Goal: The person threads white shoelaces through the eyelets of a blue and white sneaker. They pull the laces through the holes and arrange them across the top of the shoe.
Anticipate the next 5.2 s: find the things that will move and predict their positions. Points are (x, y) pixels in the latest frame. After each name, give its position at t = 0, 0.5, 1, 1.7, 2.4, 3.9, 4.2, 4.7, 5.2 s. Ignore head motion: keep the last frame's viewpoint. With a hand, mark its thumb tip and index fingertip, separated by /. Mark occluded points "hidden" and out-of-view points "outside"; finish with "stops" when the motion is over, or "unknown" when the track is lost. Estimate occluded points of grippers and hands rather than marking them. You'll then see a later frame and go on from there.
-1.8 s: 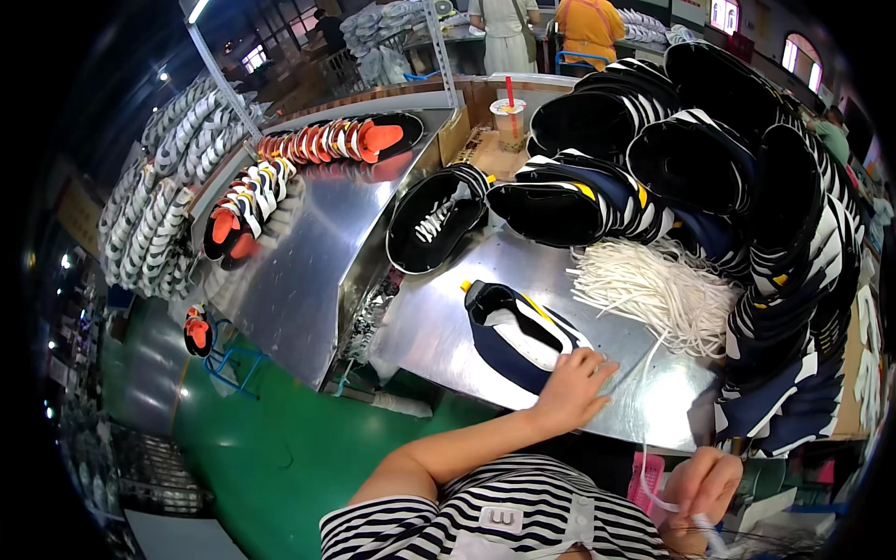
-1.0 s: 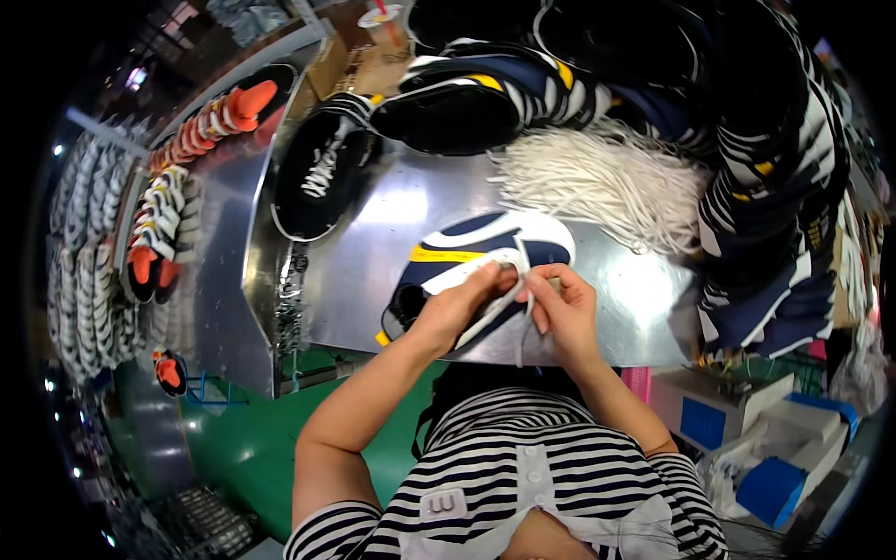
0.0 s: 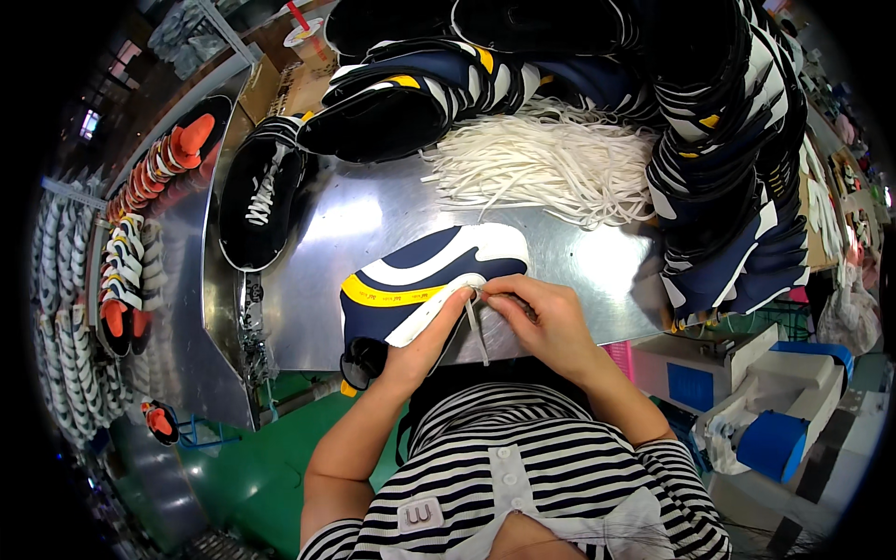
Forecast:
navy and white sneaker upper: (431, 287) (424, 301) (447, 288) (443, 247) (444, 280) (454, 279) (460, 292) (443, 267) (431, 277)
white shoelace: (475, 319) (489, 234) (480, 312) (489, 278) (514, 280) (479, 253) (508, 334) (477, 317) (463, 327)
small lacing awl: (515, 302) hidden hidden (515, 313) (530, 280) hidden hidden (559, 250) (543, 265)
left hand: (465, 298)/(468, 284) (462, 310)/(458, 283) (455, 280)/(459, 284) (454, 288)/(447, 271) (460, 314)/(451, 285) (473, 303)/(482, 286) (461, 347)/(482, 329) (465, 302)/(469, 283) (460, 303)/(458, 306)
right hand: (494, 302)/(490, 287) (479, 294)/(485, 276) (508, 293)/(527, 247) (491, 331)/(500, 333) (497, 284)/(497, 279) (482, 295)/(495, 277) (557, 251)/(550, 231) (531, 267)/(536, 234) (506, 276)/(524, 252)

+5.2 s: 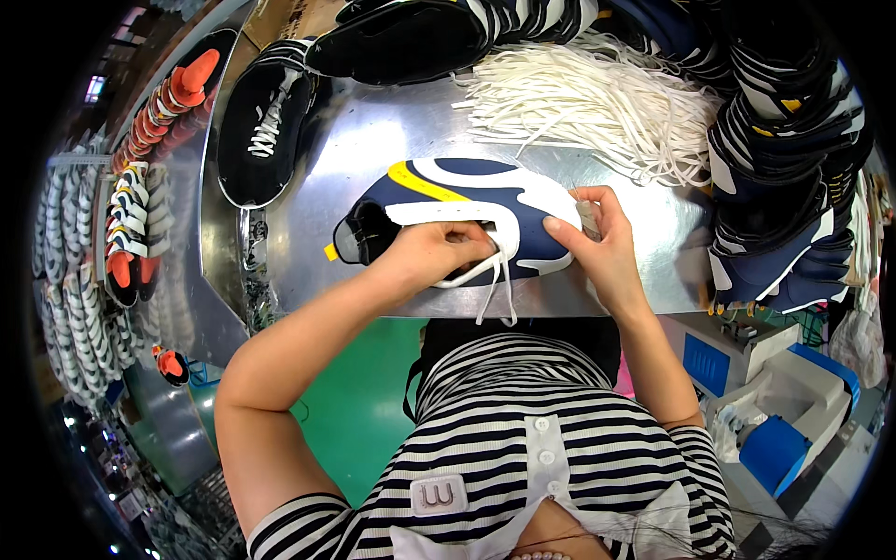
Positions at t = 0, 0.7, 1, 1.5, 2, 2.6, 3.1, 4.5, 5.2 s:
navy and white sneaker upper: (459, 217) (477, 229) (519, 240) (497, 212) (496, 216) (504, 209) (542, 207) (520, 220) (515, 226)
white shoelace: (490, 276) (457, 242) (386, 217) (507, 226) (506, 242) (368, 203) (576, 235) (563, 266) (549, 273)
small lacing awl: (589, 217) (599, 231) (639, 236) (567, 211) (585, 219) (600, 223) (613, 227) (576, 222) hidden
left hand: (489, 248)/(486, 251) (346, 216)/(343, 212) (214, 220)/(215, 217) (475, 210)/(473, 212) (465, 207)/(469, 207) (164, 240)/(164, 227) (577, 213)/(576, 206) (545, 219)/(536, 204) (537, 234)/(537, 227)
right hand: (546, 223)/(567, 198) (563, 232)/(579, 215) (612, 233)/(616, 216) (541, 218)/(562, 186) (557, 220)/(554, 204) (585, 183)/(590, 172) (582, 227)/(579, 209) (558, 237)/(573, 213) (558, 237)/(558, 234)

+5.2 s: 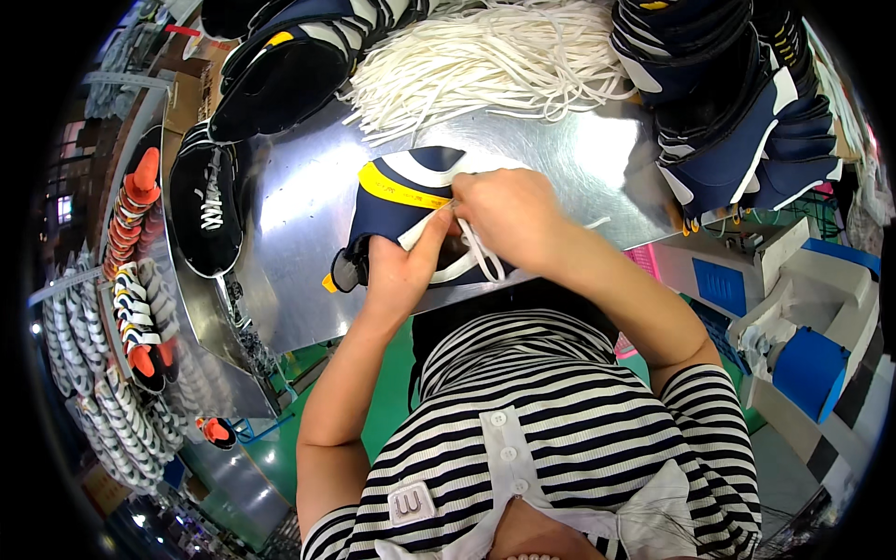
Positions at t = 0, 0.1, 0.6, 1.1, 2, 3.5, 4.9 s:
navy and white sneaker upper: (420, 217) (428, 218) (418, 221) (424, 220) (423, 213) (408, 250) (433, 222)
white shoelace: (479, 249) (481, 235) (475, 236) (461, 222) (453, 215) (453, 257) (472, 241)
left hand: (448, 216)/(450, 208) (437, 215)/(441, 216) (451, 223)/(446, 219) (439, 277)/(430, 270) (452, 256)/(432, 247) (437, 239)/(403, 223) (412, 213)/(402, 191)
right hand: (475, 210)/(476, 206) (493, 200)/(499, 196) (458, 172)/(464, 165) (467, 147)/(469, 137) (453, 239)/(464, 228) (440, 217)/(442, 191) (472, 221)/(458, 210)

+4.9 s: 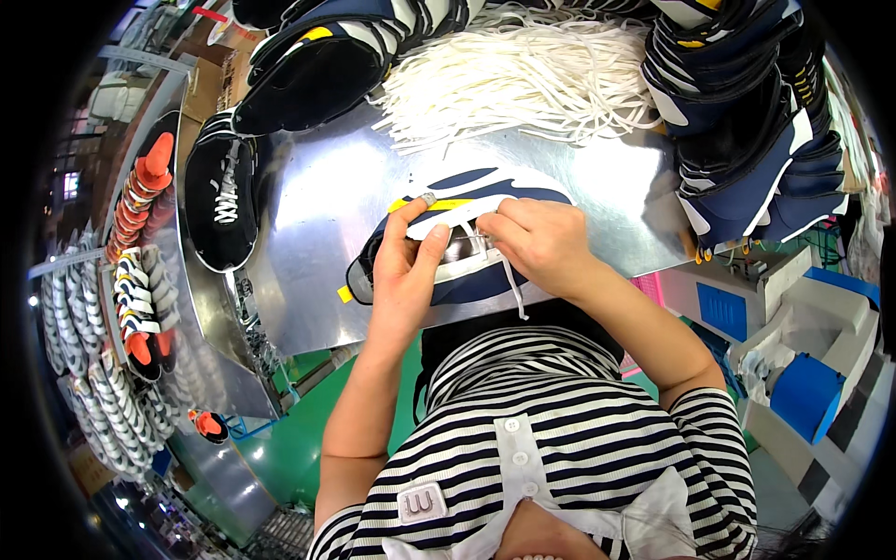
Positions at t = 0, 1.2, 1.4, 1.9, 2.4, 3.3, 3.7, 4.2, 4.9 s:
navy and white sneaker upper: (462, 235) (450, 206) (475, 200) (471, 206) (460, 223) (458, 222) (462, 232) (450, 250) (445, 255)
white shoelace: (497, 256) (482, 214) (511, 225) (495, 225) (502, 237) (492, 218) (492, 239) (483, 276) (491, 258)
small lacing awl: hidden hidden (568, 244) (570, 258) (547, 299) (536, 264) hidden hidden (531, 220)
left hand: (442, 224)/(431, 201) (469, 230)/(463, 214) (493, 248)/(489, 230) (483, 252)/(482, 235) (475, 247)/(472, 229) (487, 249)/(467, 239) (493, 269)/(482, 263) (474, 287)/(475, 283) (475, 277)/(434, 224)
right hand: (498, 236)/(486, 225) (553, 339)/(552, 326) (535, 257)/(536, 252) (528, 264)/(529, 264) (517, 308)/(515, 295) (524, 266)/(533, 255) (506, 255)/(515, 253) (497, 272)/(486, 253) (493, 234)/(488, 225)

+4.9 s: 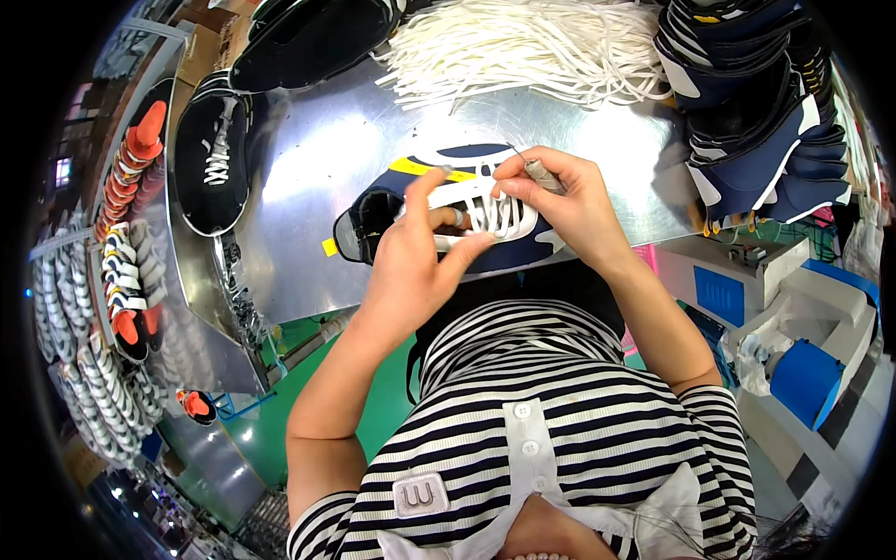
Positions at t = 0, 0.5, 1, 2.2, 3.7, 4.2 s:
navy and white sneaker upper: (448, 210) (449, 212) (449, 210) (451, 207) (466, 196) (459, 203)
white shoelace: (497, 214) (482, 220) (494, 214) (488, 214) (490, 193) (482, 204)
small lacing awl: (540, 175) (535, 198) (529, 183) hidden (490, 265) (525, 233)
left hand: (479, 235)/(437, 179) (457, 195)/(437, 165) (482, 202)/(443, 168) (462, 199)/(433, 168) (447, 183)/(424, 153) (455, 240)/(445, 225)
right hand: (501, 188)/(495, 180) (495, 215)/(489, 202) (503, 183)/(510, 170) (486, 199)/(495, 187) (485, 275)/(471, 257) (480, 233)/(489, 230)

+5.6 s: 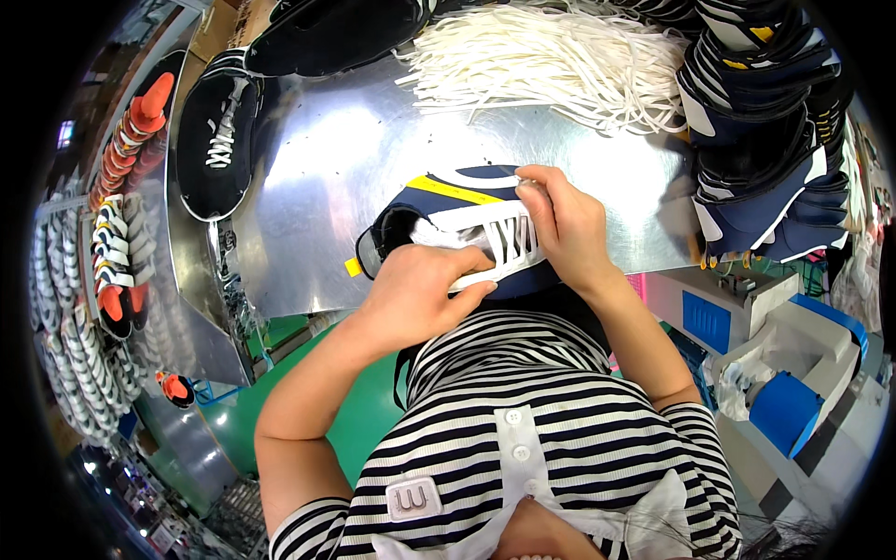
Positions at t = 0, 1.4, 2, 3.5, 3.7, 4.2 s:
navy and white sneaker upper: (462, 231) (217, 159) stops
white shoelace: (507, 238) (217, 157) stops
small lacing awl: hidden hidden hidden (519, 208) (524, 218) (538, 230)
stack of nested sneaker uppers: (340, 32) (358, 3) (352, 74) (344, 82) stops
navy and white sneaker upper: hidden hidden hidden (425, 256) (438, 208) (460, 200)
white shoelace: hidden hidden hidden (589, 196) (529, 217) (537, 217)
left hand: (485, 285)/(476, 269) (315, 65)/(270, 18) (311, 127)/(257, 108) (446, 210)/(455, 248) (442, 198)/(477, 207) (471, 198)/(490, 187)
right hand: (525, 189)/(529, 173) (543, 170)/(543, 163) (514, 121)/(506, 108) (492, 215)/(488, 207) (495, 215)/(492, 214) (504, 226)/(503, 226)

